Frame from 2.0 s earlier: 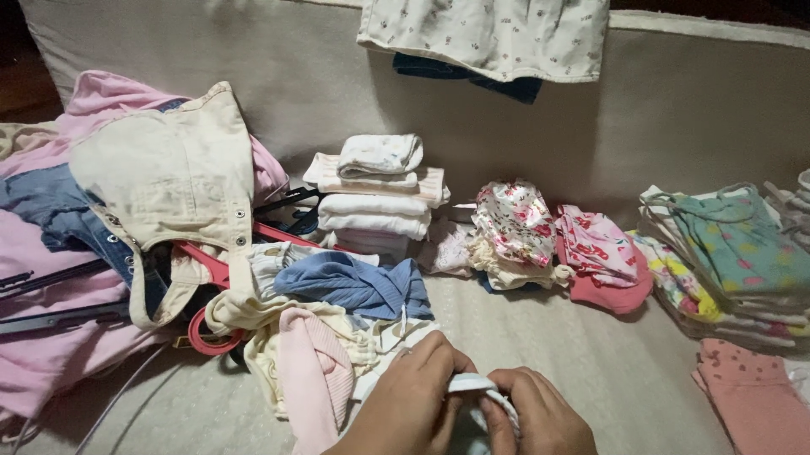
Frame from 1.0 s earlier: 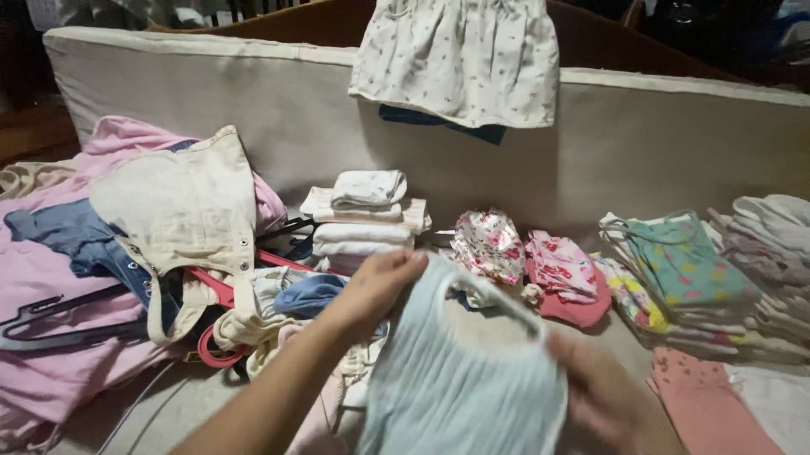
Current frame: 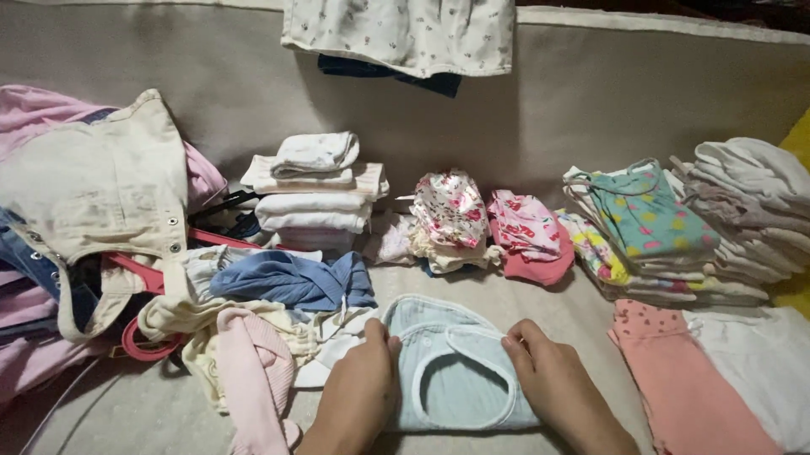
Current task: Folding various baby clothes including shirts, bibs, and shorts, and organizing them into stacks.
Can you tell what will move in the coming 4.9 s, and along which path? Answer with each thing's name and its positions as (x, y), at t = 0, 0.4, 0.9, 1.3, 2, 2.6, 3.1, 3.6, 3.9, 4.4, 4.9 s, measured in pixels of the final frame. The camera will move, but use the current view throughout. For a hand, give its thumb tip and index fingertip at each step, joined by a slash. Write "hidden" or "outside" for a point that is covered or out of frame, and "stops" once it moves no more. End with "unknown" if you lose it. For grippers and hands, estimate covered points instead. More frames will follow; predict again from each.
light blue bib with white trim: (456, 369) (453, 363) (470, 361) (477, 367) (475, 364) (467, 372) (488, 371) (485, 364) (507, 371) (560, 380) (570, 368)
left hand: (396, 342)/(381, 344) (389, 339)/(384, 329) (457, 358)/(442, 314) (470, 378)/(435, 318) (423, 335)/(423, 315) (444, 331)/(426, 306) (466, 342)/(453, 298) (445, 353)/(422, 342) (490, 317)/(470, 304) (552, 322)/(558, 298) (590, 395)/(562, 332)
right hand: (507, 341)/(513, 344) (494, 342)/(508, 342) (502, 324)/(504, 331) (527, 331)/(535, 334) (520, 320)/(527, 316) (484, 340)/(490, 313) (498, 360)/(507, 316) (522, 307)/(485, 296) (611, 312)/(555, 300) (572, 351)/(555, 332) (591, 367)/(597, 327)

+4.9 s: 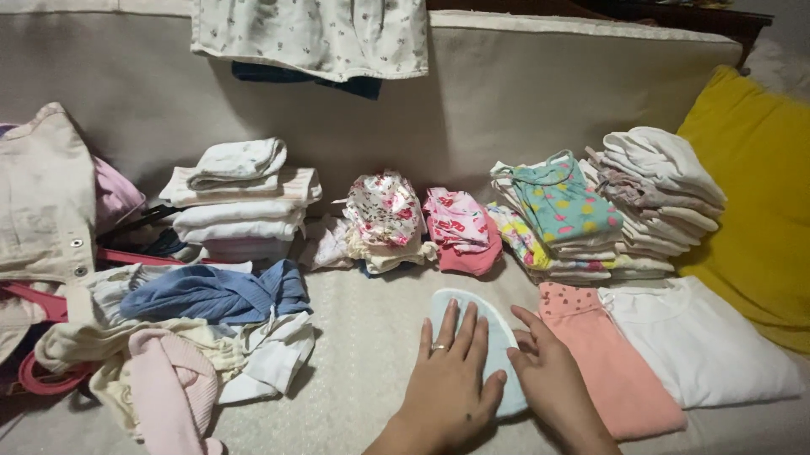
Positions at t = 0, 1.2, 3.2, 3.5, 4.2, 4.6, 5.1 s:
light blue bib with white trim: (487, 354) hidden (309, 244) (312, 242) (319, 239) (316, 229) (316, 239)
left hand: (500, 377)/(478, 320) (328, 262)/(311, 228) unknown

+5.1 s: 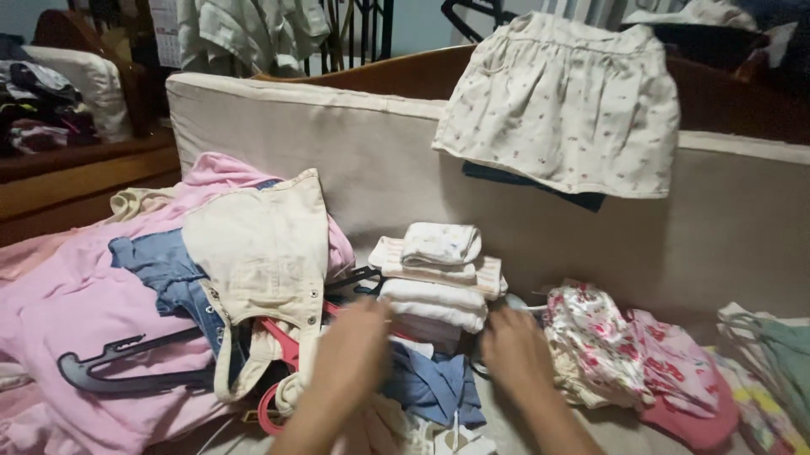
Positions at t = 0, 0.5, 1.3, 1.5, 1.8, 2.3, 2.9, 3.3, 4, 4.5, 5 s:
blue baby pants: (428, 383) (475, 361) outside outside outside outside outside outside outside outside outside
left hand: (383, 347)/(393, 327) (414, 337)/(405, 313) outside outside (520, 332)/(504, 318) (566, 319)/(520, 319) (674, 290)/(671, 268) (672, 318)/(679, 298) outside/(485, 431) outside outside
right hand: (482, 344)/(490, 327) (539, 346)/(532, 338) outside outside (732, 437)/(720, 453) outside outside outside outside outside outside

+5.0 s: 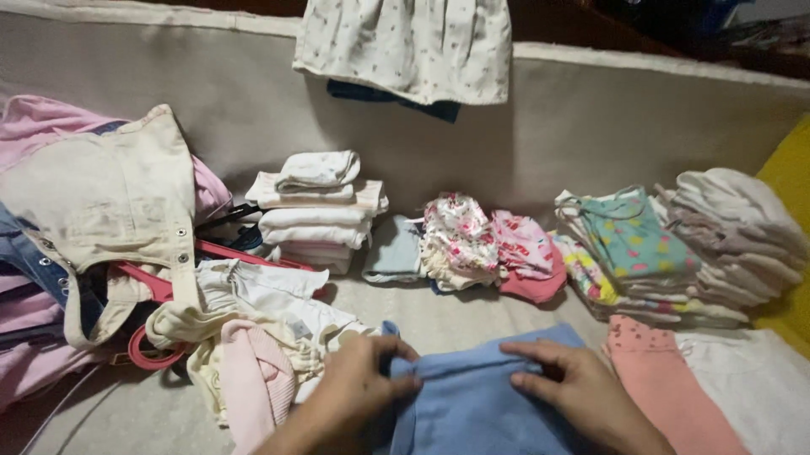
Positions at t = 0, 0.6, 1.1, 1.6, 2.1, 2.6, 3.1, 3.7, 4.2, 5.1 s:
blue baby pants: (478, 398) (550, 303) (474, 399) (485, 400) (481, 404) (477, 401) (496, 394) (503, 388) (508, 393) (467, 378)
left hand: (416, 385)/(407, 360) (498, 219)/(497, 186) (369, 381)/(375, 338) (384, 421)/(388, 402) (361, 439)/(372, 420) (389, 362)/(366, 346) (445, 359)/(460, 344) (508, 413)/(497, 350) (436, 365)/(413, 328) (441, 288)/(420, 272)
right hand: (510, 385)/(501, 353) (609, 287)/(602, 281) (530, 343)/(530, 321) (573, 384)/(592, 386) (591, 411)/(598, 400) (574, 399)/(594, 397) (590, 373)/(590, 359) (508, 406)/(515, 355) (586, 337)/(578, 310) (551, 313)/(488, 296)

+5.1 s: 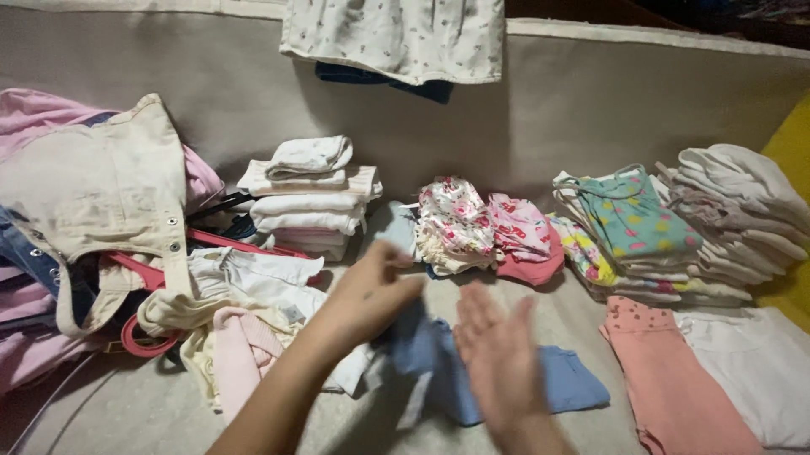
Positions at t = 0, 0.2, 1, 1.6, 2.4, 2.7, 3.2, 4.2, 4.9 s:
blue baby pants: (449, 369) (514, 367) (533, 383) (507, 374) (527, 375) (527, 371) (520, 368) (536, 335) (721, 365)
left hand: (422, 281)/(402, 265) (515, 245)/(505, 255) (513, 423)/(483, 342) (480, 439)/(485, 415) (509, 381)/(517, 352) (528, 393)/(508, 331) (533, 404)/(508, 332) (508, 299)/(495, 303) (705, 271)/(696, 268)
right hand: (533, 302)/(472, 288) (600, 311)/(533, 312) (581, 351)/(590, 329) (494, 329)/(499, 329) (548, 341)/(572, 351) (546, 330)/(566, 324) (539, 336)/(543, 299) (579, 366)/(542, 420) outside/(715, 348)

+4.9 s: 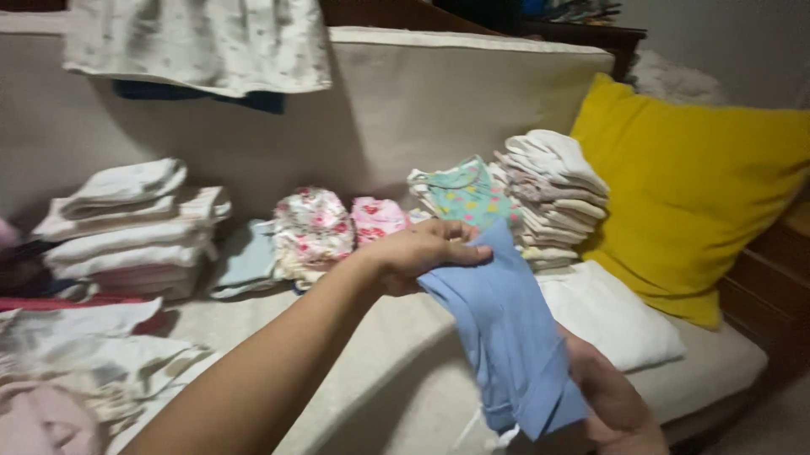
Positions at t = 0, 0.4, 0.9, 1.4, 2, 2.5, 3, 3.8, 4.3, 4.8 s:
blue baby pants: (506, 331) (528, 355) (522, 357) (457, 330) stops
white baby pants with tan spots: (89, 367) (89, 367) (89, 367) (89, 367) (85, 298) (250, 303) (261, 349) (278, 357) (246, 375) (199, 401)
left hand: (486, 251)/(488, 249) (511, 296)/(503, 288) (494, 292)/(491, 277) (110, 311)/(121, 289) outside (195, 327)/(184, 265) (123, 323)/(167, 299) (274, 403)/(278, 375) unknown
right hand: (582, 334)/(515, 315) (562, 353)/(561, 348) (552, 339)/(579, 318) (314, 349)/(320, 328) (188, 360)/(197, 339) (260, 345)/(239, 314) (333, 346)/(324, 308) unknown

